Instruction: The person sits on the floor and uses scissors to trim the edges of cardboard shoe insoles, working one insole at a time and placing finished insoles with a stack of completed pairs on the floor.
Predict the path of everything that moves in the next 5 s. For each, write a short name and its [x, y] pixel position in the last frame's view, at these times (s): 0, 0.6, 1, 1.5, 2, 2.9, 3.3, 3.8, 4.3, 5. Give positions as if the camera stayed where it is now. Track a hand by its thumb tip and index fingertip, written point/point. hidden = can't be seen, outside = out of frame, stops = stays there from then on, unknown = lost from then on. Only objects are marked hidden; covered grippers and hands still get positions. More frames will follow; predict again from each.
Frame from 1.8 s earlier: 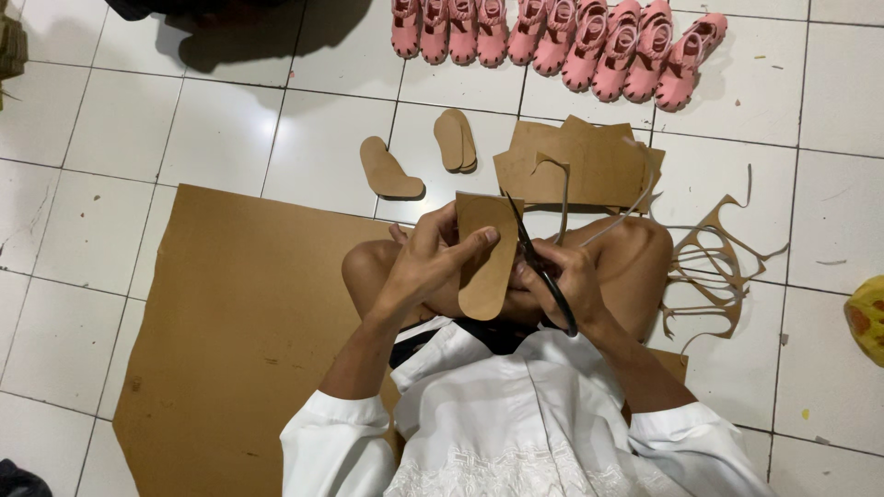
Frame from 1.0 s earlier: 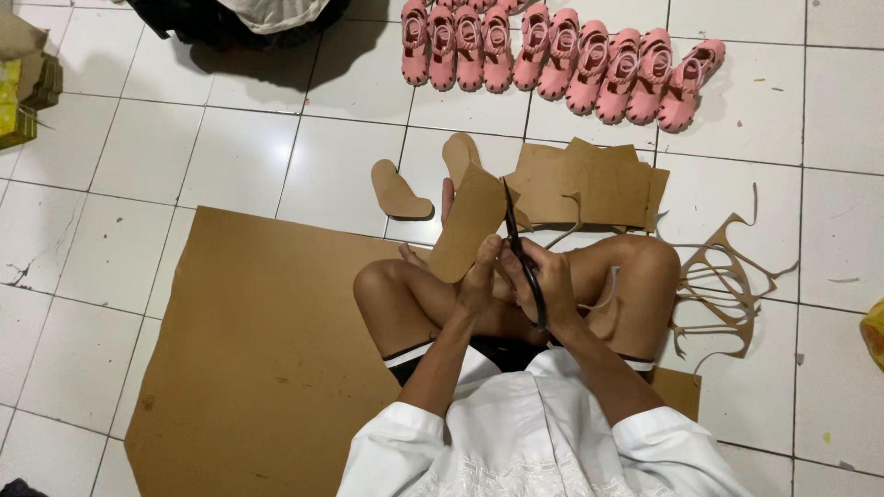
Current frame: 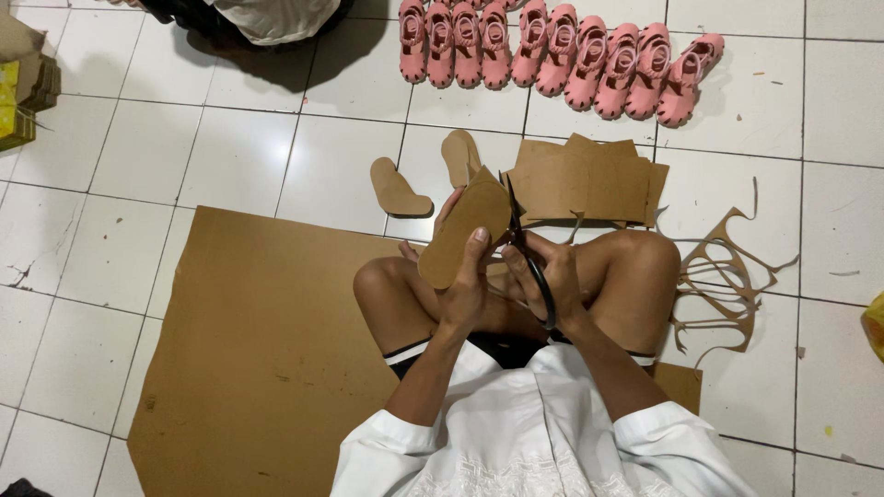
black scissors: [519, 242] [522, 237] [523, 241] [522, 244] [524, 248] [522, 246] [522, 248] [524, 251] [525, 257] [526, 265]
cardboard insole: [466, 231] [467, 227] [463, 228] [460, 225] [463, 231] [458, 224] [455, 221] stops
left hand: [479, 234]/[461, 195] [487, 217]/[474, 185] [485, 223]/[474, 189] [477, 216]/[474, 187] [483, 228]/[479, 204] [485, 225]/[488, 234] [479, 225]/[482, 231] [482, 224]/[479, 226] [488, 229]/[486, 225] [483, 231]/[484, 224]
right hand: [502, 247]/[504, 252] [503, 241]/[510, 251] [505, 246]/[507, 251] [505, 251]/[507, 257] [506, 250]/[509, 258] [502, 248]/[507, 256] [507, 259]/[508, 260] [507, 262]/[505, 259] [507, 263]/[514, 264] [508, 277]/[513, 270]

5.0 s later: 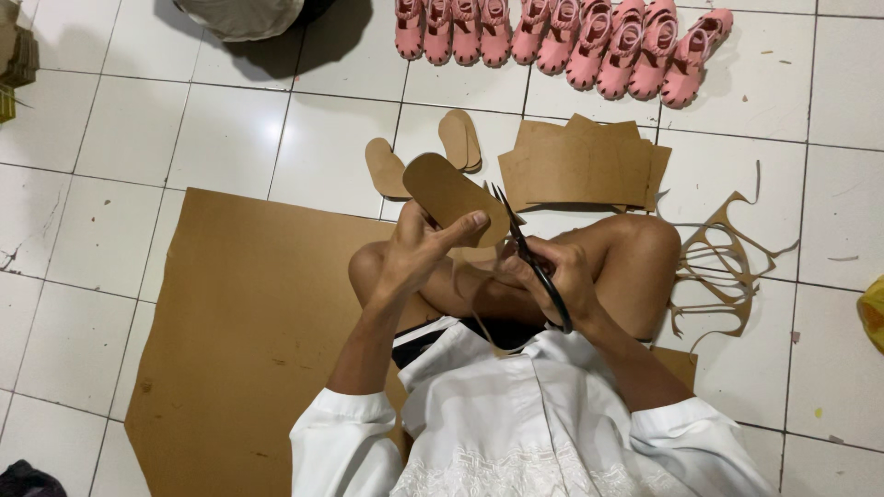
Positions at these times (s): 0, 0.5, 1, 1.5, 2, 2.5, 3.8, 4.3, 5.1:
black scissors: [525, 250] [525, 255] [528, 259] [528, 261] [549, 247] [549, 261] [557, 239] [528, 254] [522, 258]
cardboard insole: [454, 200] [454, 201] [455, 199] [455, 200] [436, 198] [422, 187] [450, 135] stops
cardboard piece with cut-out holes: [484, 250] [484, 250] [484, 250] [484, 250] [484, 250] [484, 250] [516, 249] [447, 163] [453, 169]
left hand: [481, 216]/[482, 208] [480, 220]/[478, 212] [479, 222]/[476, 214] [477, 225]/[472, 214] [453, 199]/[434, 187] [439, 179]/[442, 168] [485, 256]/[486, 251] [467, 193]/[457, 175] [470, 203]/[463, 179]
right hand: [506, 262]/[511, 255] [510, 268]/[512, 266] [512, 270]/[514, 274] [514, 273]/[517, 269] [531, 250]/[527, 254] [531, 264]/[526, 270] [527, 247]/[530, 232] [515, 260]/[511, 252] [507, 263]/[514, 262]

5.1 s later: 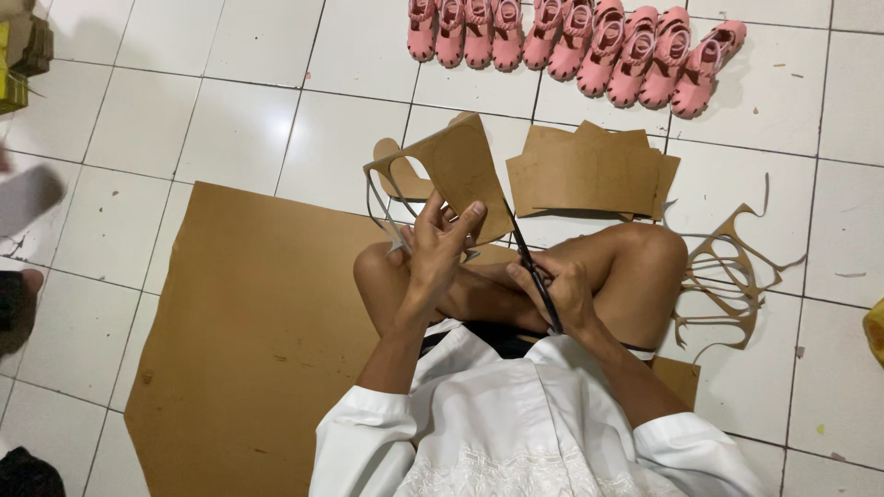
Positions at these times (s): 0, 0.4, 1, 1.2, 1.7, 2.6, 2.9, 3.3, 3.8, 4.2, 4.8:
black scissors: [528, 264] [527, 261] [537, 265] [536, 265] [542, 268] [533, 265] [539, 267] [542, 267] [541, 265] [545, 267] [546, 243]
cardboard piece with cut-out holes: [463, 173] [465, 173] [483, 196] [485, 197] [492, 216] [487, 222] [498, 233] [502, 235] [499, 236] [506, 244] [510, 219]
left hand: [478, 206]/[472, 182] [482, 208]/[471, 180] [499, 229]/[490, 203] [496, 224]/[481, 191] [490, 222]/[481, 206] [484, 213]/[476, 201] [498, 226]/[488, 216] [498, 231]/[488, 225] [498, 227]/[486, 223] [506, 236]/[494, 223] [515, 216]/[514, 209]
right hand: [512, 268]/[519, 267] [514, 269]/[518, 267] [520, 268]/[522, 268] [522, 271]/[523, 270] [531, 270]/[526, 261] [524, 278]/[522, 235] [521, 267]/[523, 256] [521, 266]/[526, 258] [525, 266]/[528, 265] [523, 266]/[526, 253] [536, 246]/[531, 233]

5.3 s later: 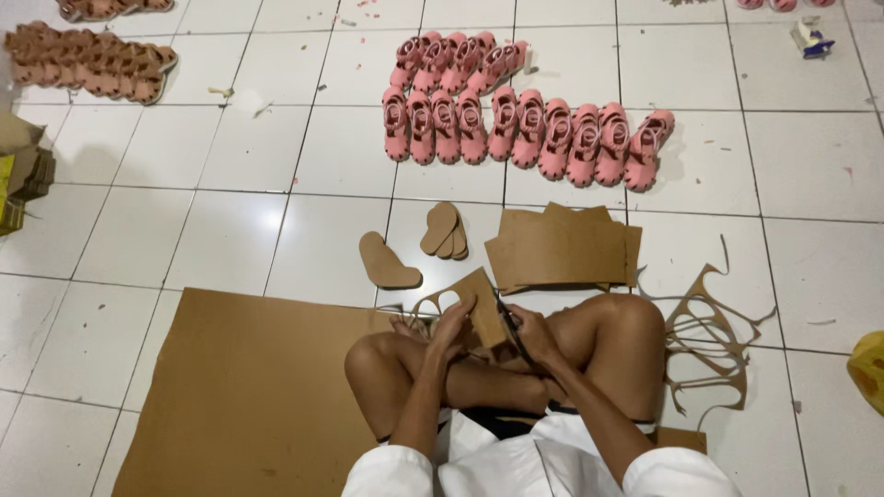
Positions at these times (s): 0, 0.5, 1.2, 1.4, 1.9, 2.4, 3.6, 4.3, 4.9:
left hand: [480, 278]/[496, 281] [475, 272]/[485, 276] [476, 282]/[480, 275] [473, 276]/[485, 281] [476, 276]/[485, 275] [476, 275]/[486, 275] [475, 275]/[484, 273] [468, 276]/[480, 278] [468, 279]/[477, 285]

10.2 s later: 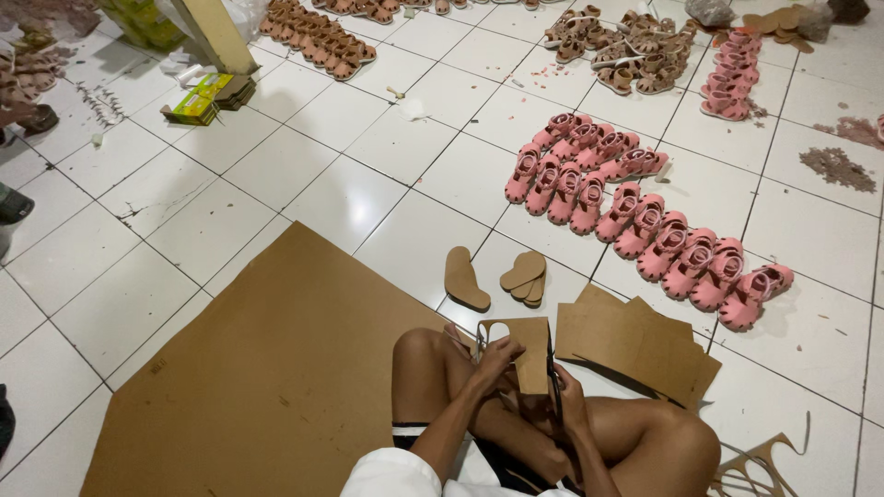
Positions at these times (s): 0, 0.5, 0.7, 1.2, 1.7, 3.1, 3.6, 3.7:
black scissors: [552, 373] [555, 375] [558, 377] [569, 375] [575, 380] [569, 372] [568, 380] [569, 381]
cardboard piece with cut-out holes: [528, 351] [530, 352] [536, 351] [546, 346] [549, 350] [539, 346] [540, 352] [540, 353]
left hand: [534, 328]/[539, 338] [538, 332]/[546, 332] [550, 333]/[552, 318] [554, 332]/[558, 321] [560, 338]/[557, 325] [537, 323]/[537, 291] [539, 329]/[540, 297] [539, 331]/[540, 298]
right hand: [536, 355]/[536, 337] [537, 357]/[534, 343] [542, 357]/[534, 348] [555, 361]/[544, 358] [562, 371]/[551, 357] [538, 374]/[553, 339] [549, 376]/[552, 354] [552, 379]/[552, 354]

